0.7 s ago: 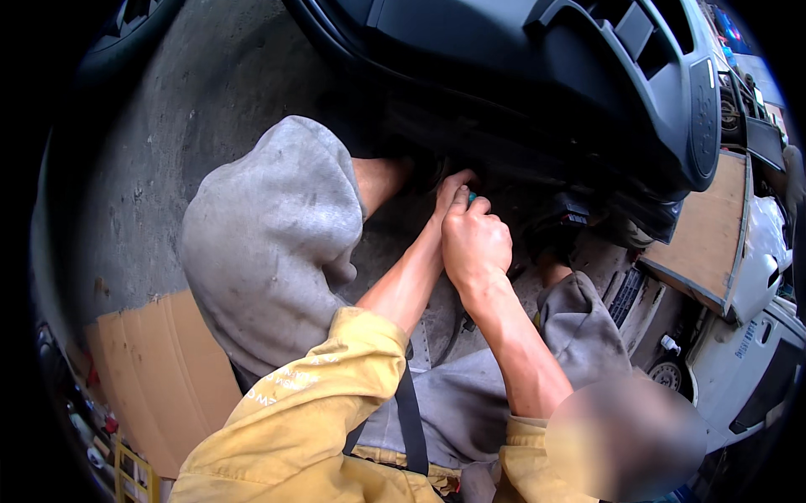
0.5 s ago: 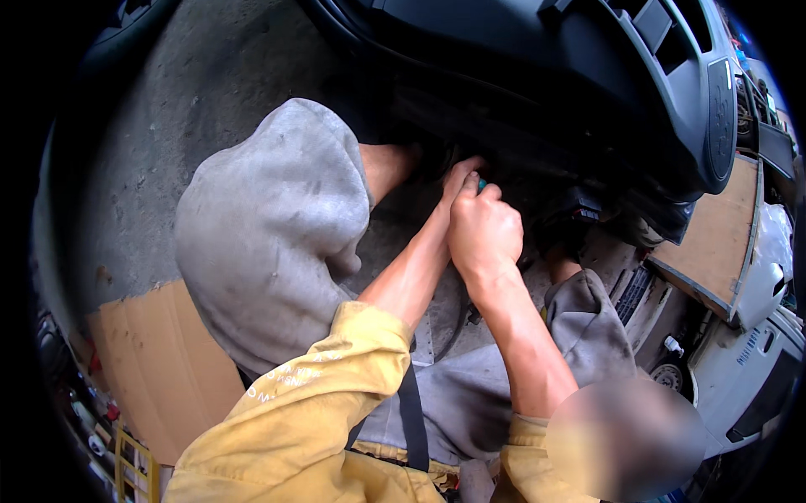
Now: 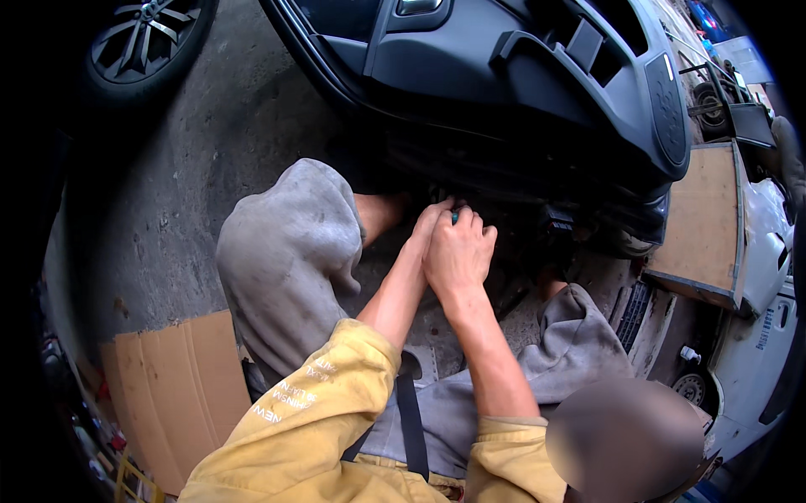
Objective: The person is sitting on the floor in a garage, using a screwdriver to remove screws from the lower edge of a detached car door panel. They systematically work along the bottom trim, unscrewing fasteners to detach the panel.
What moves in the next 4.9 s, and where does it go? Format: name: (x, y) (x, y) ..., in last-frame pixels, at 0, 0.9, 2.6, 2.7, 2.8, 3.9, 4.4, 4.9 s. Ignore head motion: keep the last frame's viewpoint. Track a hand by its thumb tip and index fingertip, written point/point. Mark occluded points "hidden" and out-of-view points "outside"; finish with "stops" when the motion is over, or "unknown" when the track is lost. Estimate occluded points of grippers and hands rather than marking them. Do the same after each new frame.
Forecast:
teal and gray screwdriver: (455, 218) hidden hidden hidden hidden (461, 247) (465, 252) (468, 246)
left hand: (456, 195)/(464, 204) (443, 197)/(444, 208) (445, 197)/(453, 208) (446, 198)/(454, 209) (450, 201)/(457, 212) stops
right hand: (445, 229)/(453, 211) (435, 226)/(434, 218) (466, 222)/(457, 232) (467, 223)/(458, 232) (472, 223)/(461, 232) (493, 228)/(478, 235) (617, 286)/(577, 258) (503, 212)/(488, 223)

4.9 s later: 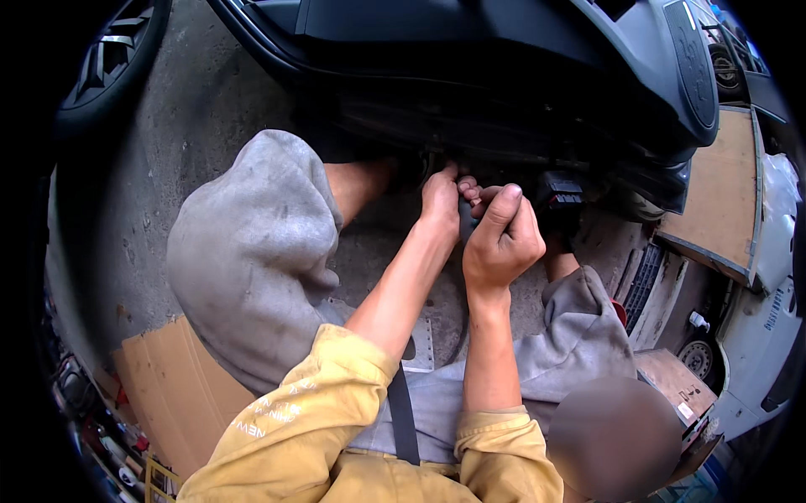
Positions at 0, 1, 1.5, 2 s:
left hand: (451, 156)/(459, 174) (456, 164)/(454, 183) (462, 163)/(468, 178) (484, 172)/(472, 182)
right hand: (506, 184)/(487, 197) (506, 190)/(486, 199) (523, 198)/(495, 207) (528, 215)/(516, 228)

